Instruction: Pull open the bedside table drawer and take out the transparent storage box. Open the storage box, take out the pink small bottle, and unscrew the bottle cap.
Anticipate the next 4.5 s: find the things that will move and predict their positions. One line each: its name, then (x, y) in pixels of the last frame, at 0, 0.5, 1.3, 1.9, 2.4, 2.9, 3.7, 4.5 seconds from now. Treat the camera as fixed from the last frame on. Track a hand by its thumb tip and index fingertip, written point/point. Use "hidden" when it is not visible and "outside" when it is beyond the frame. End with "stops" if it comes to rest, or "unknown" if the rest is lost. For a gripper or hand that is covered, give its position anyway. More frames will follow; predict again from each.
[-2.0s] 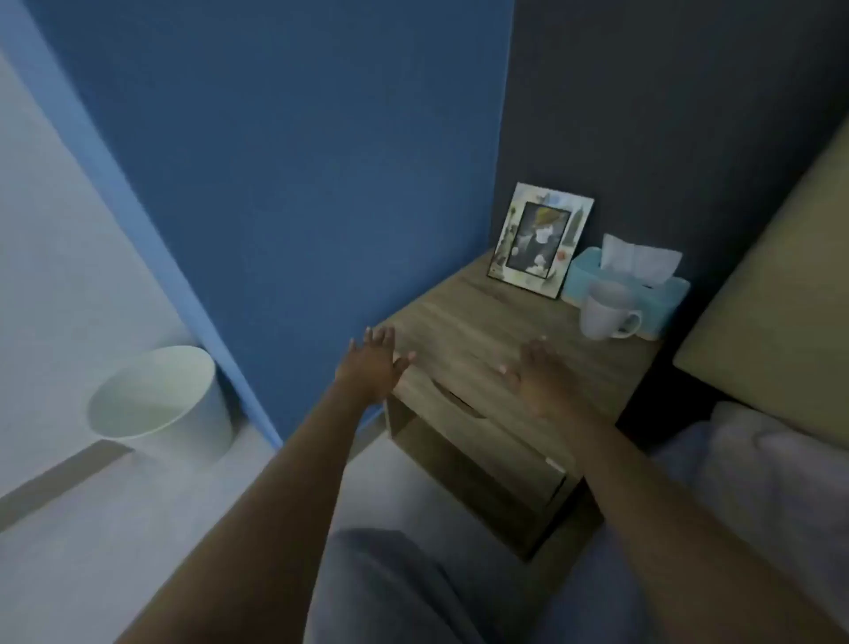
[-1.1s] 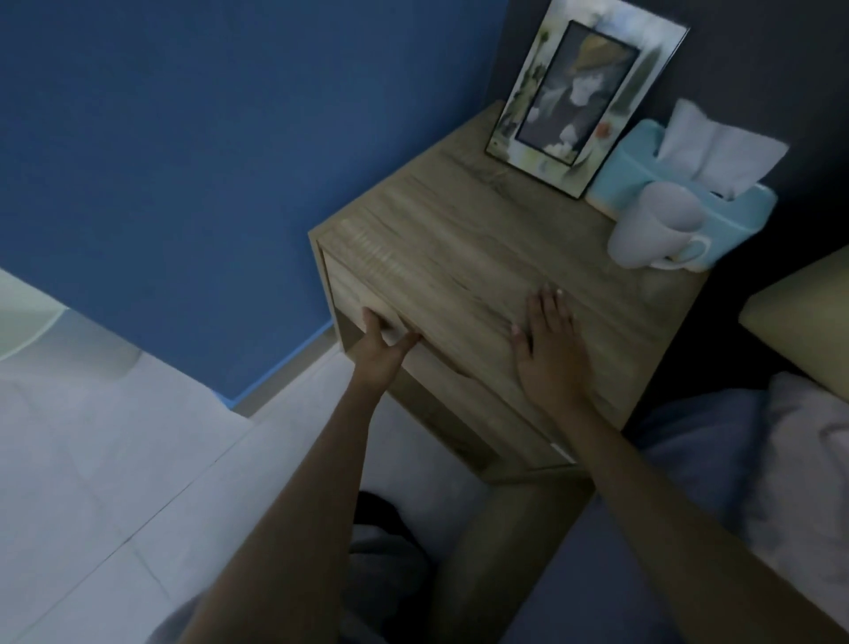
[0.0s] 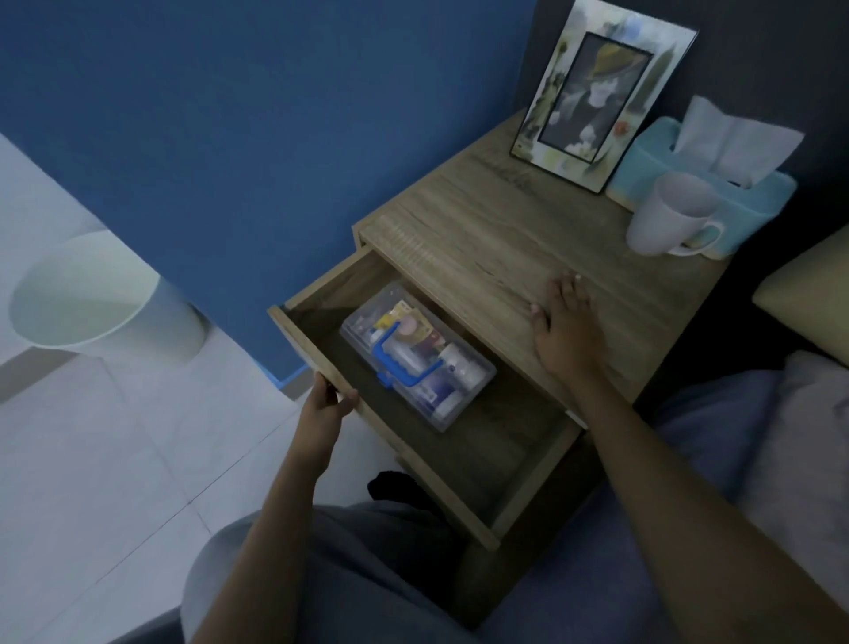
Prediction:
wooden drawer: (411, 409) (416, 378) stops
transparent storage box with blue handle: (418, 356) (417, 340) (395, 332) (499, 204) (526, 186) (526, 180) (516, 191) (518, 170)
left hand: (355, 393)/(350, 371) (378, 296)/(366, 286) (369, 266)/(348, 302) (410, 164)/(398, 209) (450, 161)/(434, 193) (506, 204)/(501, 239) (494, 249)/(501, 268) (431, 158)/(419, 164)
right hand: (540, 304)/(559, 276) (449, 390)/(480, 361) (457, 362)/(471, 358) (573, 181)/(544, 202) (561, 176)/(553, 192) (571, 173)/(563, 175) (582, 166)/(570, 171) (636, 93)/(604, 104)

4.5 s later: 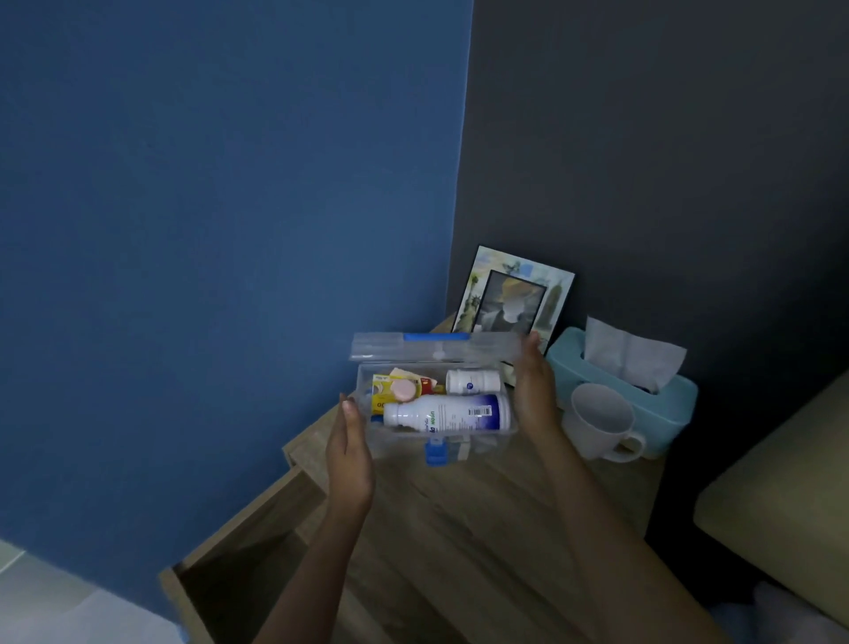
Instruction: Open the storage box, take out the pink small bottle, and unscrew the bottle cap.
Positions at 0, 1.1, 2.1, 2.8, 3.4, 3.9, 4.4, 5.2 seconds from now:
pink round bottle cap: (403, 389) (403, 389) hidden (454, 427) (497, 523) (506, 535) stops
small clear pill bottle: hidden hidden hidden (460, 431) (505, 523) (514, 536) (521, 539) (519, 541)
left hand: (348, 403)/(346, 391) (347, 403)/(349, 388) (420, 382)/(418, 386) (450, 421)/(453, 407) (493, 516)/(499, 500) (494, 512)/(506, 534) (502, 516)/(511, 521) (519, 535)/(502, 484)
right hand: (531, 332)/(510, 332) (502, 341)/(494, 344) (507, 407)/(484, 412) (502, 432)/(491, 410) (507, 519)/(492, 501) (516, 534)/(509, 506) (527, 535)/(503, 519) (531, 534)/(506, 521)

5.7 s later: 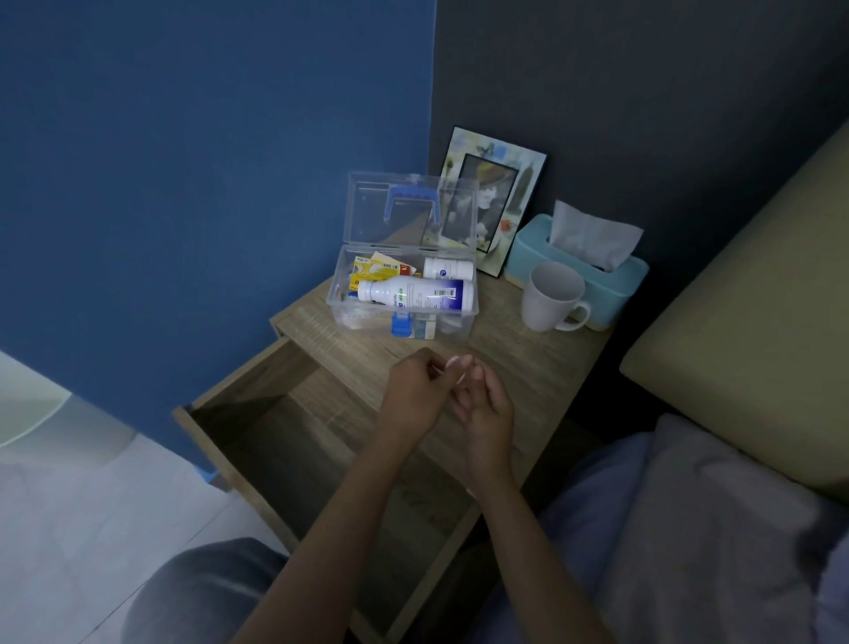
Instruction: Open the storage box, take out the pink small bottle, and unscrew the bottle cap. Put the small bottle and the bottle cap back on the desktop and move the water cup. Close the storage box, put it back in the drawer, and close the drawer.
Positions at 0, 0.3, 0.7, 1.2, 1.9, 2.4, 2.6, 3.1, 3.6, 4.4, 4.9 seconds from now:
pink round bottle cap: (455, 364) (455, 372) (448, 364) (454, 386) (450, 399) stops
small clear pill bottle: (466, 373) (468, 371) (464, 369) (472, 386) (477, 407) stops
white mug: (552, 296) (552, 296) (552, 296) (552, 296) (552, 296) (552, 296) (552, 296) (550, 296) (552, 301) (524, 358) (502, 333)
left hand: (464, 355)/(454, 373) (457, 351)/(458, 361) (449, 359)/(455, 360) (462, 395)/(467, 382) (450, 413)/(451, 385) (455, 421)/(443, 377) (459, 429)/(442, 371) (461, 427)/(439, 371) (462, 429)/(440, 370) (460, 427)/(436, 367) (357, 275)/(327, 260)
right hand: (476, 370)/(463, 352) (481, 368)/(473, 346) (467, 371)/(464, 352) (471, 390)/(472, 374) (476, 417)/(478, 396) (483, 427)/(492, 386) (512, 377)/(523, 354) (581, 292)/(578, 288) (587, 313)/(575, 317) (571, 370)/(562, 377) (470, 193)/(479, 202)

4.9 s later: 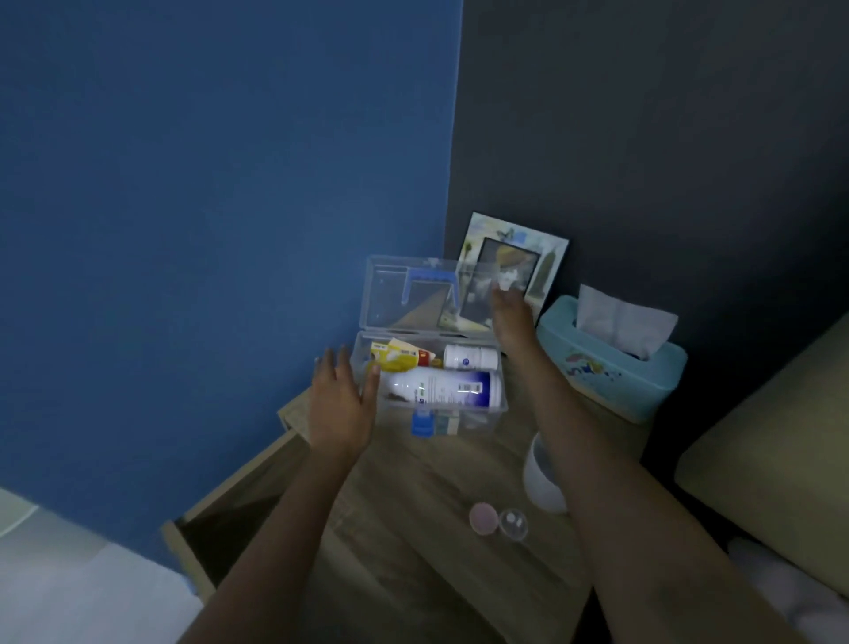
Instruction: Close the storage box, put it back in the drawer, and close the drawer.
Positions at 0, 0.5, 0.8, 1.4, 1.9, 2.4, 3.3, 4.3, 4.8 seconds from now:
transparent storage box with blue handle: (428, 380) (427, 379) (427, 374) (426, 377) (426, 377) (427, 372) (418, 370) (314, 568) (332, 573)
left hand: (374, 368)/(342, 350) (335, 344)/(351, 352) (353, 350)/(370, 356) (379, 392)/(374, 404) (424, 393)/(433, 416) (437, 425)/(437, 421) (373, 334)/(370, 344) (290, 509)/(293, 503) (305, 519)/(305, 504)
right hand: (493, 280)/(500, 286) (525, 295)/(499, 297) (498, 365)/(493, 361) (484, 373)/(499, 366) (482, 374)/(490, 364) (486, 376)/(489, 369) (484, 347)/(466, 356) (368, 607)/(377, 596) (386, 599)/(389, 592)

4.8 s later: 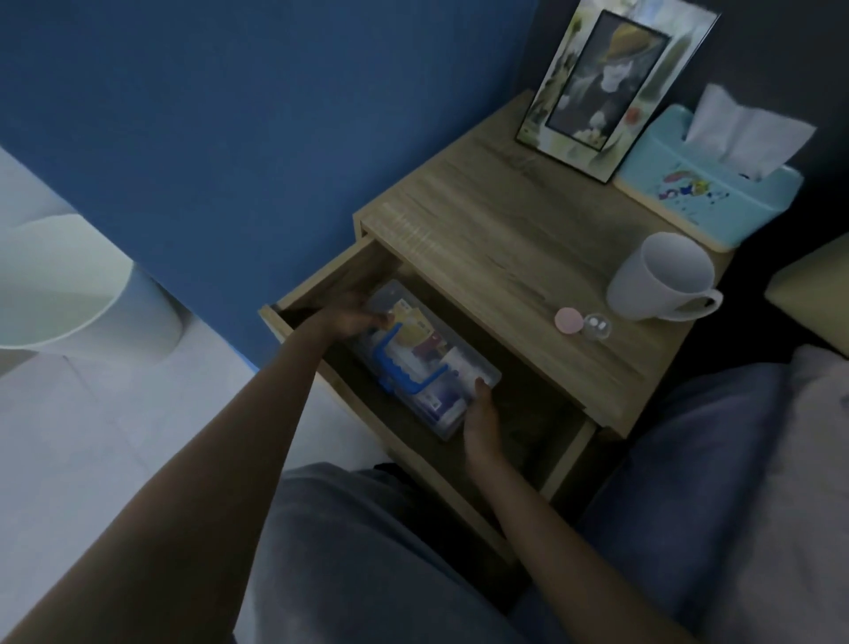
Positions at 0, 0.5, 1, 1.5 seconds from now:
wooden drawer: (414, 401) (427, 410) (453, 372) (467, 340)
left hand: (394, 315)/(387, 306) (329, 315)/(311, 333) (352, 271)/(359, 287) (398, 224)/(398, 247)
right hand: (476, 379)/(469, 378) (458, 306)/(487, 273) (468, 306)/(487, 274) (460, 311)/(487, 275)

